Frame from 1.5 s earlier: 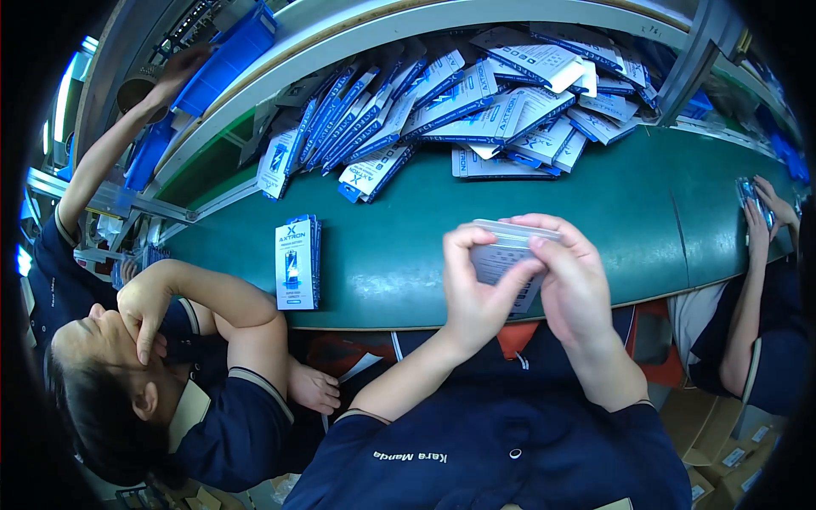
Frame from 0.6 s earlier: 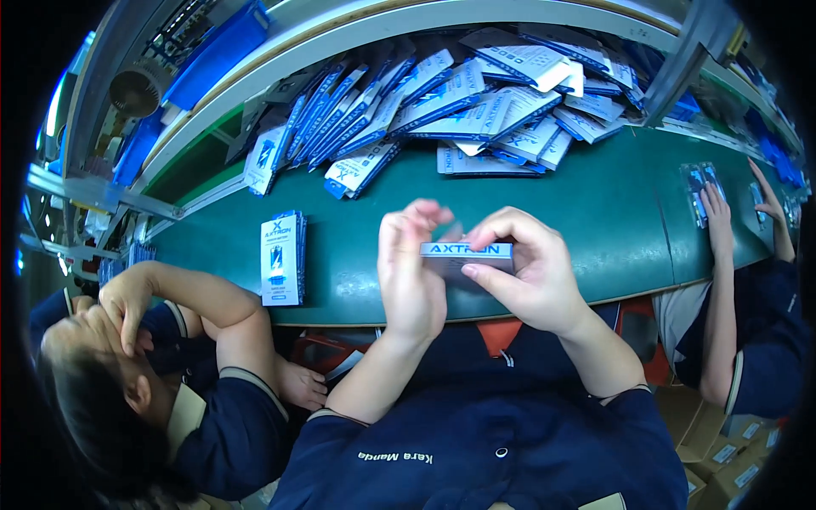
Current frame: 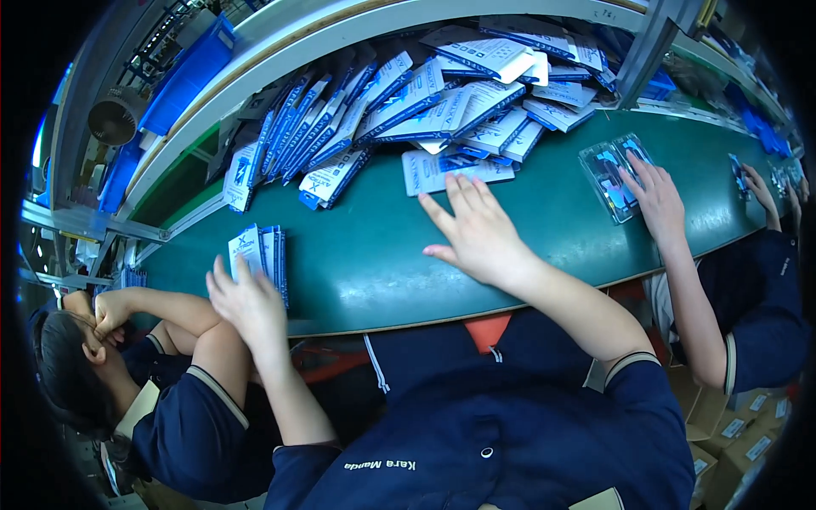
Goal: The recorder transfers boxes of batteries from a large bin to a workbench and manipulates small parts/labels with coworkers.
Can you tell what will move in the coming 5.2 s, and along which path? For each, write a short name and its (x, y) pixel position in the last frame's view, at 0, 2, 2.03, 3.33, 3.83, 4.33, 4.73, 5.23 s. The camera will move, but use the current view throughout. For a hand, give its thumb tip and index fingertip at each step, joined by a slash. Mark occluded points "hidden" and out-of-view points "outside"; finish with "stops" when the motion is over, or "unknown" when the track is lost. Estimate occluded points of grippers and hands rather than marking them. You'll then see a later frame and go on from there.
white and blue Axtron battery box: (453, 171) (448, 261) (450, 262) (473, 249) (463, 268) (469, 283) (456, 255) (253, 272)
battery in clear plastic tray: (607, 182) (476, 248) (473, 242) hidden hidden hidden hidden hidden
left hand: (264, 274)/(245, 256) (464, 289)/(438, 227) (473, 283)/(441, 223) (516, 258)/(437, 231) (446, 258)/(409, 238) (451, 260)/(421, 246) (411, 233)/(404, 221) (248, 283)/(230, 258)
right hand: (429, 249)/(428, 193) (492, 266)/(465, 208) (487, 264)/(466, 206) (515, 234)/(497, 199) (508, 261)/(482, 235) (504, 263)/(530, 248) (455, 260)/(480, 256) (451, 165)/(432, 145)

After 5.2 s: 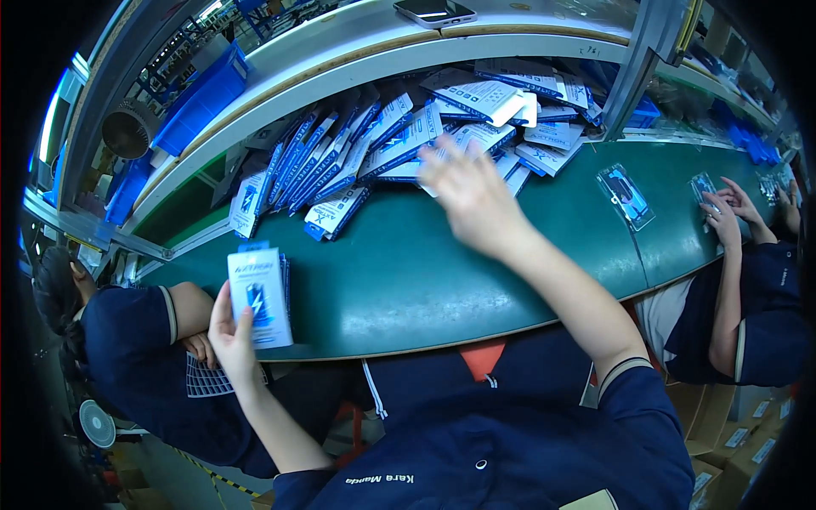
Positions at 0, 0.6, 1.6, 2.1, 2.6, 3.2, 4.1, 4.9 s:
white and blue Axtron battery box: (414, 168) (419, 183) (456, 304) (477, 296) (468, 311) (462, 316) (238, 297) (250, 297)
white and blue Axtron battery box: hidden (445, 201) (445, 201) (445, 201) (445, 201) (445, 201) (444, 199) (460, 289)
battery in clear plastic tray: (625, 196) (612, 187) (515, 296) hidden hidden hidden hidden hidden
battery in clear plastic tray: (705, 194) (705, 194) (705, 194) (705, 194) (705, 194) (705, 194) (705, 194) (644, 174)
left hand: (254, 307)/(237, 282) (392, 222)/(423, 187) (469, 335)/(470, 272) (507, 309)/(445, 275) (453, 307)/(428, 294) (451, 316)/(425, 312) (222, 307)/(213, 295) (468, 331)/(453, 286)
right hand: (446, 202)/(428, 184) (601, 198)/(606, 180) (534, 326)/(519, 308) (500, 281)/(471, 265) (493, 298)/(494, 277) (466, 327)/(503, 318) (493, 233)/(498, 224) (642, 188)/(650, 172)

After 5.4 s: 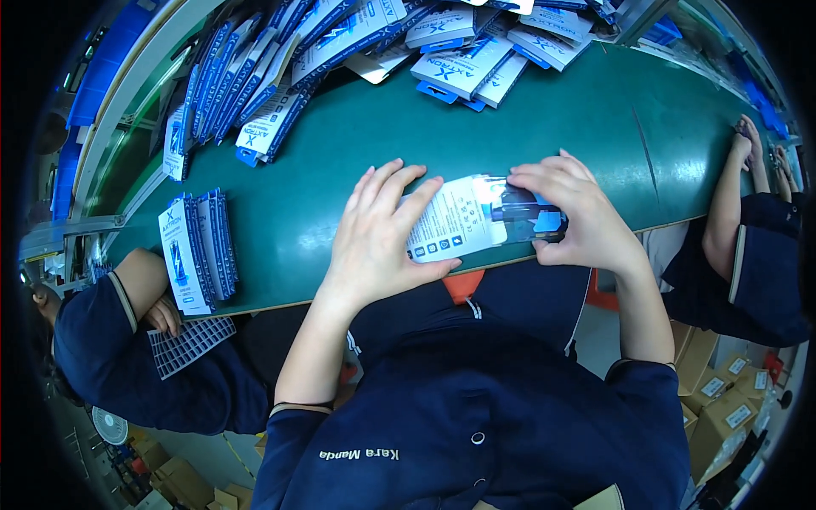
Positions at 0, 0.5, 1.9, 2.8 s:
white and blue Axtron battery box: (440, 222) (465, 200) (437, 265) (165, 260)
left hand: (442, 258)/(436, 183) (487, 253)/(441, 169) (373, 243)/(350, 250) (159, 285)/(145, 252)
right hand: (545, 238)/(523, 177) (548, 196)/(530, 131) (417, 264)/(468, 266) (583, 342)/(583, 346)

